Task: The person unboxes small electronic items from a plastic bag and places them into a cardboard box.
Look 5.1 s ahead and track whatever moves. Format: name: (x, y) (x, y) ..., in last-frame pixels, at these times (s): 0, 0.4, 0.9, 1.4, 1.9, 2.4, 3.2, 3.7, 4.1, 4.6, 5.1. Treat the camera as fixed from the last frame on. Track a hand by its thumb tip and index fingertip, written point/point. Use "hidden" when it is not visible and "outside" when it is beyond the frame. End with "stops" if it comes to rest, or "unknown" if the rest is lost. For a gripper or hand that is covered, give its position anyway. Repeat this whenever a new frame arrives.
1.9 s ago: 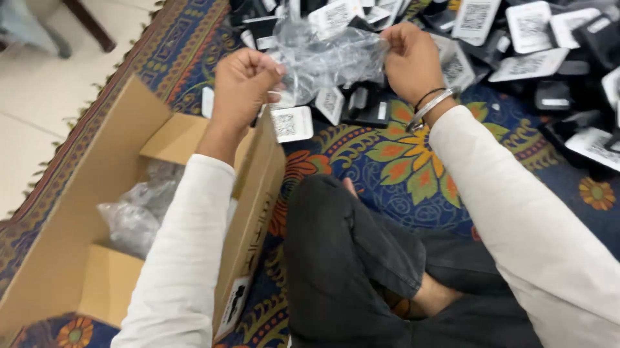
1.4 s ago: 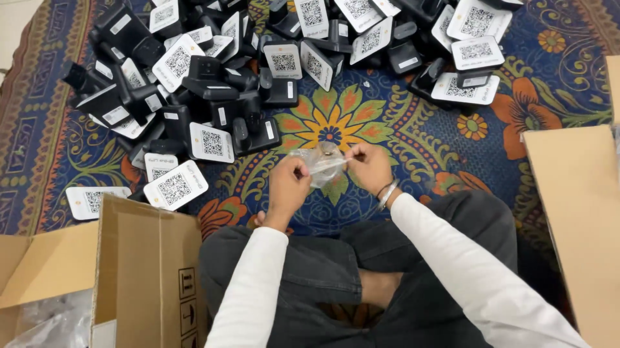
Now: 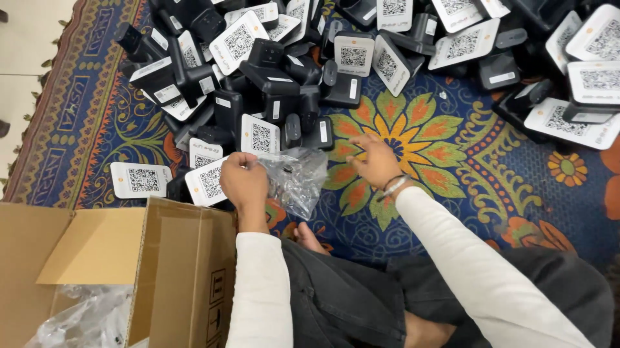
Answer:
clear plastic bag: (294, 179) (289, 182) (292, 183) (339, 183) (337, 196) (329, 181) (375, 168) (374, 171) (354, 173) (374, 165) (408, 158)
black QR code speaker stand: (313, 132) (305, 138) (329, 168) (421, 194) (423, 222) (390, 228) (403, 198) (390, 192) (390, 202) (369, 188) (417, 177)
left hand: (259, 166)/(259, 161) (252, 150)/(258, 147) (290, 146)/(283, 158) (350, 153)/(327, 162) (364, 175)/(361, 176) (384, 187)/(382, 183) (406, 215)/(404, 209) (411, 206)/(409, 183) (388, 202)/(380, 201) (413, 207)/(406, 203) (402, 215)/(398, 184)
right hand: (349, 160)/(352, 143) (322, 159)/(326, 123) (342, 191)/(339, 154) (462, 188)/(416, 187) (416, 239)/(407, 220) (394, 236)/(388, 221) (412, 209)/(406, 200) (397, 219)/(400, 197) (389, 228)/(395, 210) (385, 219)/(378, 214) (417, 201)/(405, 194)

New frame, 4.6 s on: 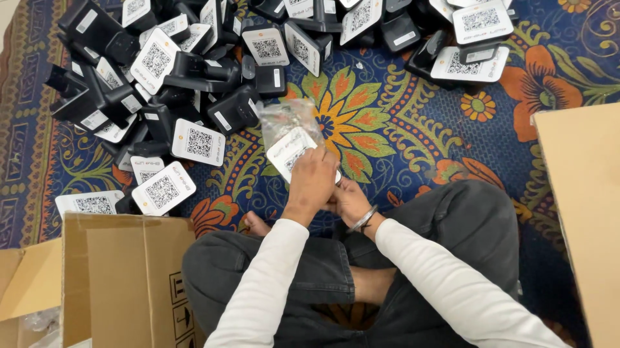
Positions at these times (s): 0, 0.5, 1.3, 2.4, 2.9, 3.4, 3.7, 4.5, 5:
clear plastic bag: (291, 133) (323, 119) (331, 139) (328, 152) (317, 155) (313, 157) (314, 156) (320, 177) (326, 179)
black QR code speaker stand: (298, 157) (334, 134) (325, 142) (314, 144) (305, 147) (302, 151) (307, 147) (320, 177) (326, 179)
left hand: (336, 163)/(330, 161) (325, 173)/(316, 145) (354, 165)/(349, 164) (316, 152)/(319, 149) (306, 152)/(309, 147) (311, 160)/(316, 157) (315, 168)/(307, 150) (312, 178)/(300, 181) (318, 181)/(301, 163)
right hand: (327, 183)/(321, 180) (346, 158)/(337, 154) (351, 168)/(346, 166) (336, 160)/(333, 157) (358, 154)/(361, 148) (345, 166)/(347, 167) (368, 132)/(364, 135) (331, 166)/(338, 164) (337, 171)/(347, 155)

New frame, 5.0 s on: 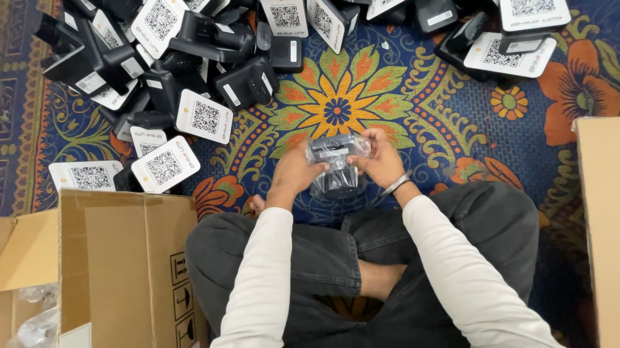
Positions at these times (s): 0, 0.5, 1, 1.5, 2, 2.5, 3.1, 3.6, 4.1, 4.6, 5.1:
clear plastic bag: (336, 164) (343, 130) outside hidden outside outside outside outside outside hidden hidden
black QR code speaker stand: (336, 164) (342, 127) outside hidden outside outside outside outside outside hidden hidden
left hand: (327, 166)/(310, 145) (333, 157)/(336, 135) (619, 232)/outside outside outside outside outside outside outside (442, 163)/(438, 137) outside
right hand: (349, 157)/(361, 140) (427, 143)/(412, 143) outside unknown

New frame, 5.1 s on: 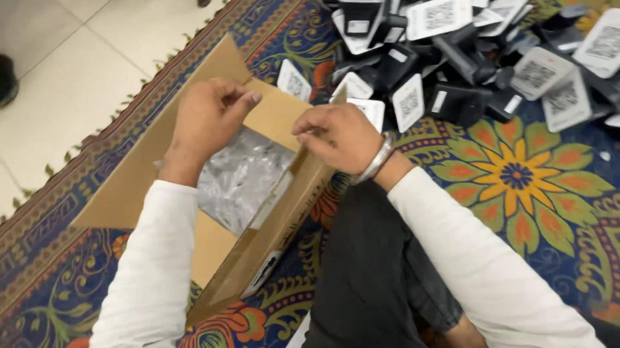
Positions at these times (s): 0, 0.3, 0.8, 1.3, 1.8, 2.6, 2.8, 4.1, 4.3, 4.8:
clear plastic bag: hidden (221, 175) (223, 138) (487, 94) (497, 181) (509, 186) (518, 189) (520, 188) (512, 189) (465, 155)
left hand: (259, 98)/(253, 99) (216, 178)/(180, 146) (214, 131)/(202, 126) (452, 100)/(439, 52) (477, 182)/(486, 183) (493, 182)/(491, 176) (488, 182)/(491, 171) (498, 194)/(498, 181) (476, 179)/(478, 173) (441, 137)/(449, 130)
right hand: (303, 137)/(299, 131) (239, 172)/(237, 162) (231, 150)/(227, 116) (508, 64)/(502, 65) (527, 215)/(507, 201) (491, 210)/(538, 198) (542, 204)/(545, 202) (531, 206)/(537, 213) (539, 207)/(547, 214) (487, 212)/(509, 190)

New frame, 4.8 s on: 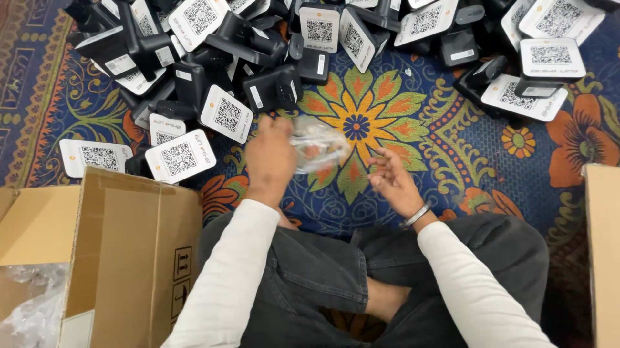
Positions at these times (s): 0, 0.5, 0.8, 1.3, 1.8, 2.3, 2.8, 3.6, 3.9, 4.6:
clear plastic bag: (318, 145) (264, 118) (254, 126) (278, 133) (306, 169) (307, 167) (318, 170) (321, 149) (336, 151) (366, 159)
black QR code speaker stand: (272, 89) (272, 89) (270, 84) (389, 142) (396, 174) (382, 176) (380, 178) (359, 186) (351, 169) (376, 160)
left hand: (286, 139)/(289, 129) (251, 132)/(244, 128) (229, 118)/(230, 113) (278, 117)/(271, 123) (306, 151)/(296, 153) (316, 152)/(311, 144) (329, 145)/(311, 158) (348, 175)/(348, 170) (366, 194)/(369, 186) (361, 190)/(360, 182)
right hand: (369, 182)/(376, 151) (291, 108)/(311, 80) (285, 108)/(305, 80) (381, 163)/(416, 125) (371, 191)/(376, 159) (381, 174)/(410, 161) (390, 192)/(384, 181) (365, 200)/(361, 187) (368, 186)/(362, 176) (382, 175)/(375, 168)

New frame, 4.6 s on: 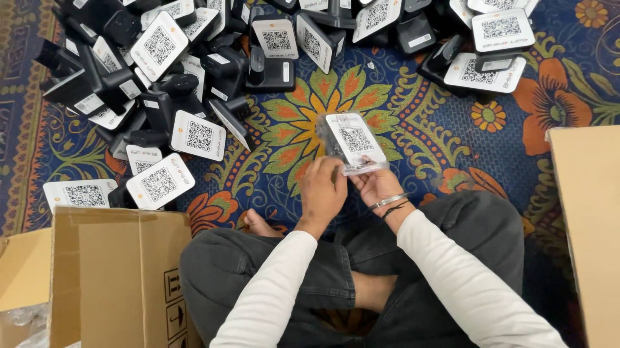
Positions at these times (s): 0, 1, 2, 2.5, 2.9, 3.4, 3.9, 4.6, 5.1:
clear plastic bag: (347, 143) (333, 171) (344, 176) (343, 175) (316, 167) (329, 180) (324, 173) (346, 153) (612, 145)
black QR code speaker stand: (355, 141) (331, 170) (331, 179) (332, 176) (315, 165) (329, 175) (324, 171) (353, 153) outside
left hand: (344, 173)/(342, 164) (321, 182)/(319, 178) (318, 198)/(312, 199) (316, 173)/(351, 205) (306, 171)/(306, 171) (324, 184)/(322, 183) (311, 182)/(299, 165) (335, 174)/(343, 154) (545, 196)/(571, 138)
right hand: (367, 157)/(360, 152) (356, 161)/(359, 160) (417, 113)/(395, 133) (340, 124)/(369, 144) (346, 150)/(352, 157) (340, 193)/(343, 193) (340, 181)/(338, 155) (398, 153)/(367, 173) outside

